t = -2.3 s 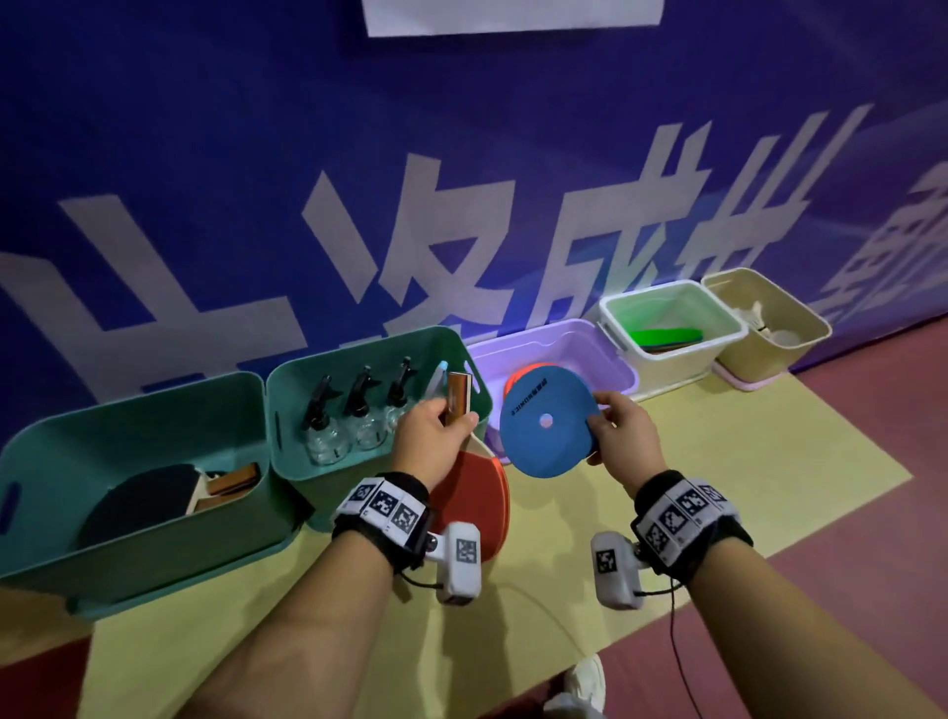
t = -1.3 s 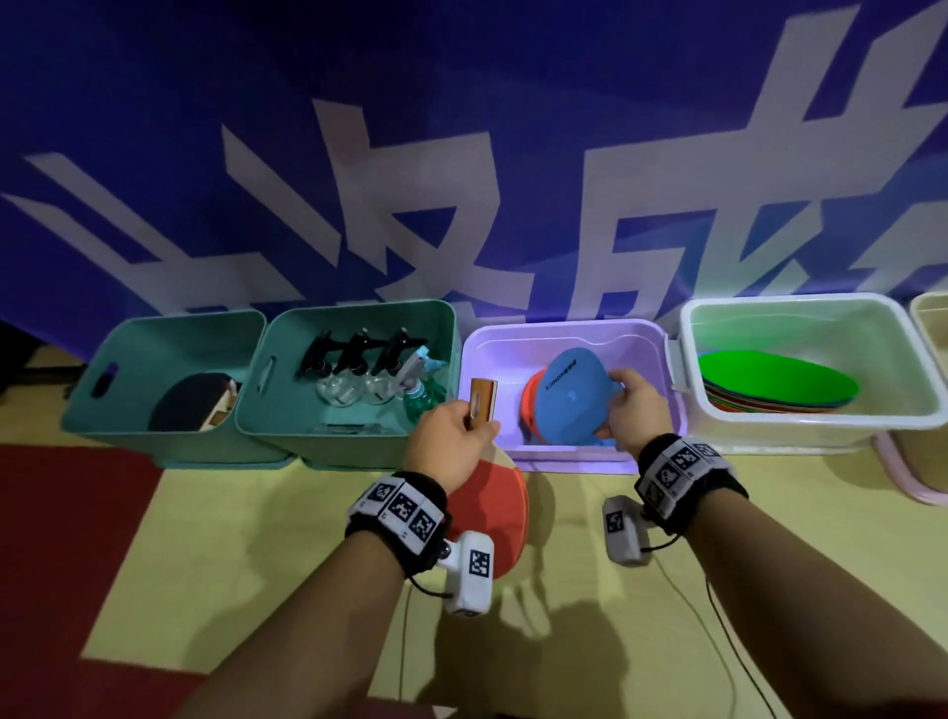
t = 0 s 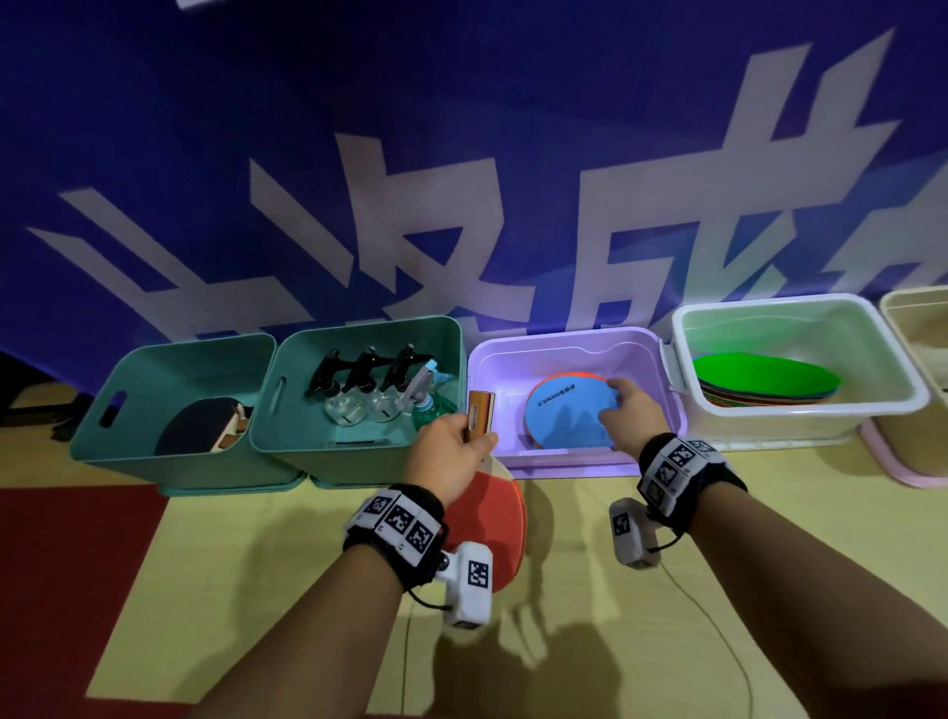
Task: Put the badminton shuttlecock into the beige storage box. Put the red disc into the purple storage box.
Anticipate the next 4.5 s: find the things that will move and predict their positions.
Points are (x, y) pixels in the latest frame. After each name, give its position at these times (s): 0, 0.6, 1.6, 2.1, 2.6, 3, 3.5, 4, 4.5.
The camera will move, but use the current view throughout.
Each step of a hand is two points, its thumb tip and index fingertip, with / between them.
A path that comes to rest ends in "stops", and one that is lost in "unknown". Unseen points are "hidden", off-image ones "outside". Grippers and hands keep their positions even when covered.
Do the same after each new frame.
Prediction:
red table tennis racket: (486, 511) (268, 604) (97, 446) (152, 402) (198, 415) (191, 421) (194, 426) (178, 424) (174, 435)
left hand: (492, 432)/(489, 440) (247, 557)/(252, 549) (31, 497)/(23, 474) (85, 426)/(84, 409) (129, 424)/(138, 412) (134, 425)/(145, 411) (128, 425)/(142, 410) (117, 429)/(127, 416) (81, 480)/(98, 468)
right hand: (605, 414)/(606, 384) (244, 512)/(244, 480) (115, 422)/(121, 401) (160, 407)/(168, 391) (209, 404)/(209, 402) (204, 408)/(193, 405) (193, 421)/(216, 403) (183, 417)/(200, 399) (151, 447)/(139, 453)

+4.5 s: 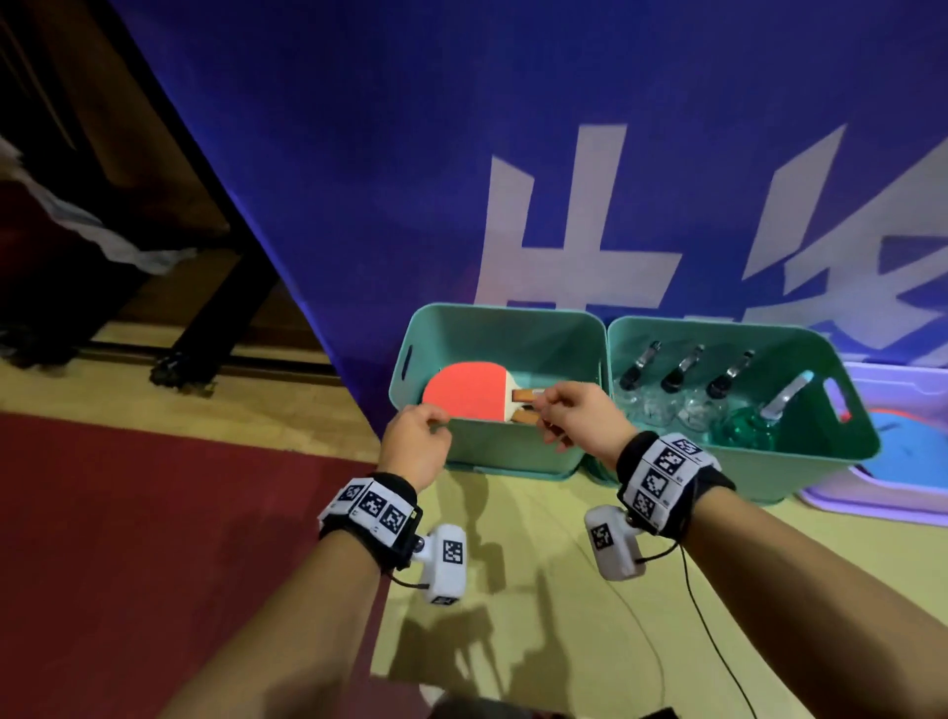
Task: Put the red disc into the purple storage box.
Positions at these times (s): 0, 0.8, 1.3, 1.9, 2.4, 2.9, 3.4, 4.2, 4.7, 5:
green storage box: (501, 385) (501, 385) (501, 385) (502, 412) (501, 484) (498, 529) (498, 584) (470, 478) (471, 485) (471, 485)
green box lid: (504, 473) (504, 473) (486, 473) (492, 508) (496, 565) (497, 580) (501, 556) stops
left hand: (439, 434)/(451, 423) (414, 487)/(417, 466) (428, 483)/(432, 461) (424, 528)/(430, 503) (413, 601)/(424, 572) (408, 624)/(411, 598) (373, 549)/(378, 537) (384, 476)/(389, 453) (358, 464)/(376, 469) (381, 543)/(388, 534)
right hand: (549, 411)/(541, 416) (545, 500)/(553, 476) (550, 501)/(553, 476) (560, 543)/(559, 511) (569, 621)/(564, 580) (595, 644)/(592, 605) (614, 552)/(613, 541) (605, 493)/(585, 458) (628, 494)/(600, 505) (589, 584)/(586, 587)

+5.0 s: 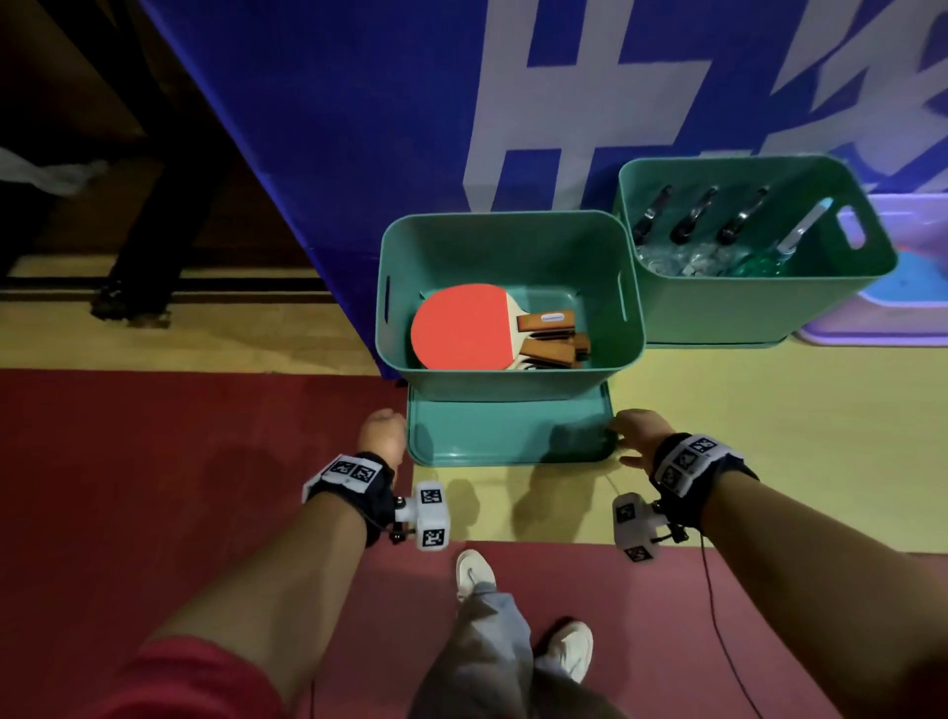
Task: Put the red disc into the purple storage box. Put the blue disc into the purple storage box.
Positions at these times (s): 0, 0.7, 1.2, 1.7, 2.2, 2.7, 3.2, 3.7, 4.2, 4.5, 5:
green box lid: (510, 427) (511, 417) (514, 419) (521, 387) (510, 338) (505, 275) (509, 278) (517, 284) stops
left hand: (401, 419)/(406, 413) (409, 440)/(405, 417) (404, 461)/(405, 455) (378, 408)/(399, 431) (372, 315)/(377, 315) (378, 280)/(372, 255) (390, 316)/(396, 278) (405, 328)/(411, 286) (411, 334)/(402, 288) stops
right hand: (612, 430)/(611, 432) (629, 428)/(613, 423) (657, 454)/(652, 451) (713, 402)/(719, 404) (687, 306)/(684, 310) (648, 296)/(637, 286) (627, 291)/(625, 288) (652, 306)/(640, 283) (643, 312)/(641, 283) (638, 313)/(641, 281) (631, 321)/(644, 280)

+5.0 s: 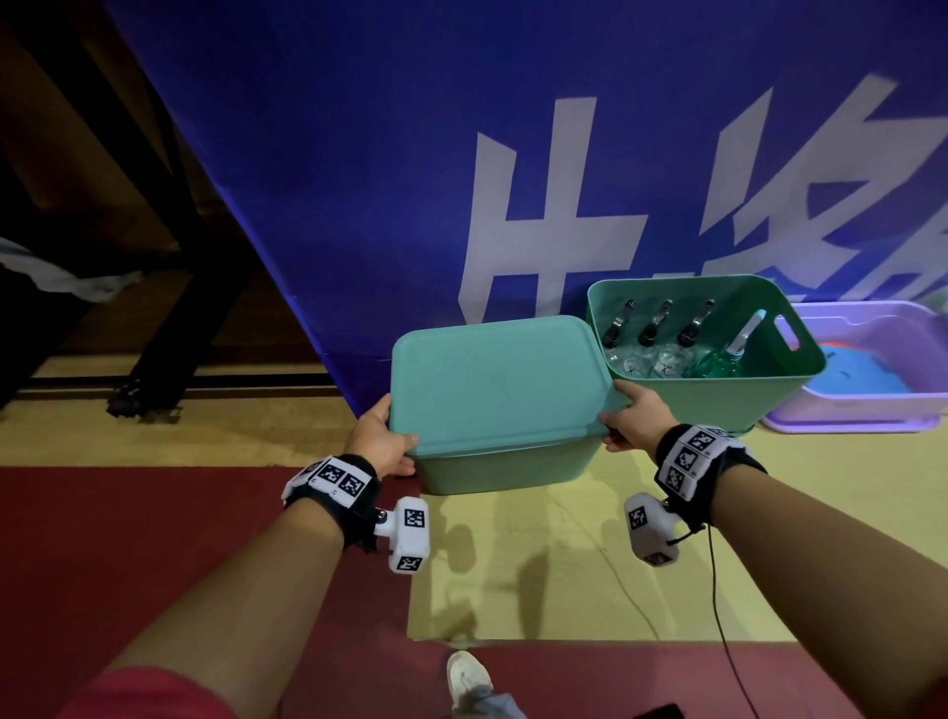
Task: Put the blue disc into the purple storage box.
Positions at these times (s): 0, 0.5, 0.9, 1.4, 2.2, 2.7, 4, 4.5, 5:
green box lid: (504, 384) (504, 386) (501, 382) (498, 387) (500, 383) (499, 361) (491, 332) stops
left hand: (415, 438)/(411, 395) (416, 449)/(405, 401) (421, 443)/(412, 412) (445, 404)/(418, 347) (474, 449)/(446, 392) (465, 421)/(447, 375) (604, 407)/(611, 413) (621, 463)/(601, 432) (618, 464)/(605, 429)
right hand: (605, 418)/(614, 382) (603, 426)/(617, 388) (598, 418)/(609, 379) (564, 379)/(555, 326) (555, 441)/(550, 380) (555, 419)/(547, 366) (722, 432)/(708, 423) (767, 458)/(746, 429) (766, 451)/(741, 429)

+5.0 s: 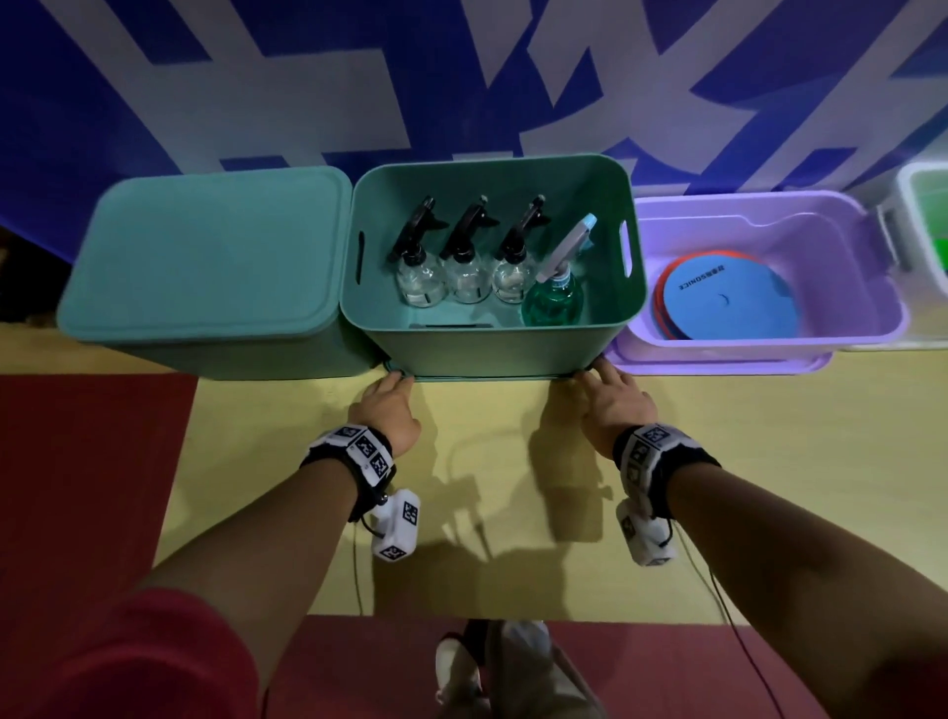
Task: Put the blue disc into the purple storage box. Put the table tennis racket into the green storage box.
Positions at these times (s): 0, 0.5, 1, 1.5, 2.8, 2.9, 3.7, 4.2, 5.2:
green storage box: (492, 264) (494, 300) (495, 386) (496, 468) (483, 468) (483, 440) (487, 422) (482, 409) (482, 409)
green box lid: (492, 377) (488, 399) (491, 459) (490, 517) (497, 506) (497, 506) (497, 506) (493, 500) (493, 486)
left hand: (409, 418)/(408, 371) (410, 449)/(413, 403) (399, 517)/(408, 470) (389, 582)/(402, 547) (341, 478)/(347, 440) (340, 459)/(347, 423) (341, 414)/(340, 415) (382, 511)/(383, 503) (367, 501)/(366, 474)
right hand: (591, 403)/(573, 372) (608, 438)/(580, 398) (618, 517)/(585, 469) (625, 595)/(588, 538) (677, 482)/(637, 439) (675, 460)/(636, 418) (658, 417)/(629, 429) (606, 503)/(617, 484) (627, 503)/(613, 497)

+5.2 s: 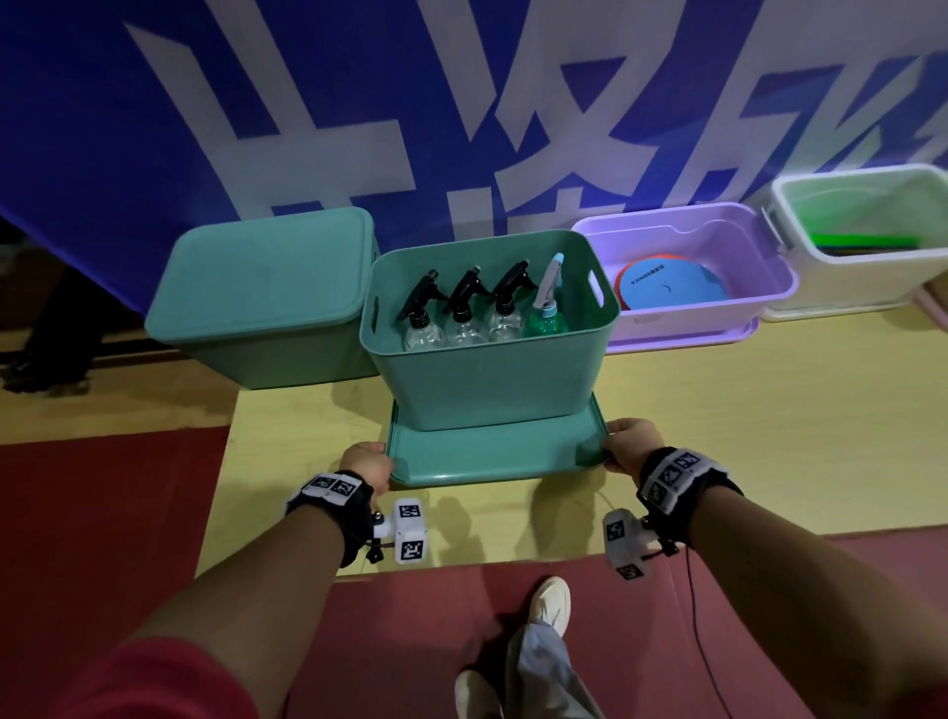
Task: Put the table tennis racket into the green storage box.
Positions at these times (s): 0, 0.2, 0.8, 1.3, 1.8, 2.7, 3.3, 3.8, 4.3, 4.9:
green box lid: (498, 449) (498, 453) (493, 471) (483, 426) (492, 336) (494, 330) (491, 323) (494, 328) (493, 336) (490, 343)
left hand: (393, 468)/(389, 450) (386, 473)/(389, 459) (366, 481)/(364, 485) (343, 415)/(345, 413) (354, 301)/(362, 305) (383, 355)/(387, 360) (385, 360)/(386, 354) (385, 338)/(384, 334) (368, 302)/(365, 296) (391, 272)/(393, 268)
right hand: (609, 446)/(596, 440) (615, 452)/(601, 451) (631, 460)/(625, 472) (642, 398)/(635, 393) (613, 331)/(609, 314) (609, 326)/(613, 331) (591, 348)/(602, 336) (585, 326)/(597, 318) (577, 263)/(568, 248) (569, 249)/(564, 248)

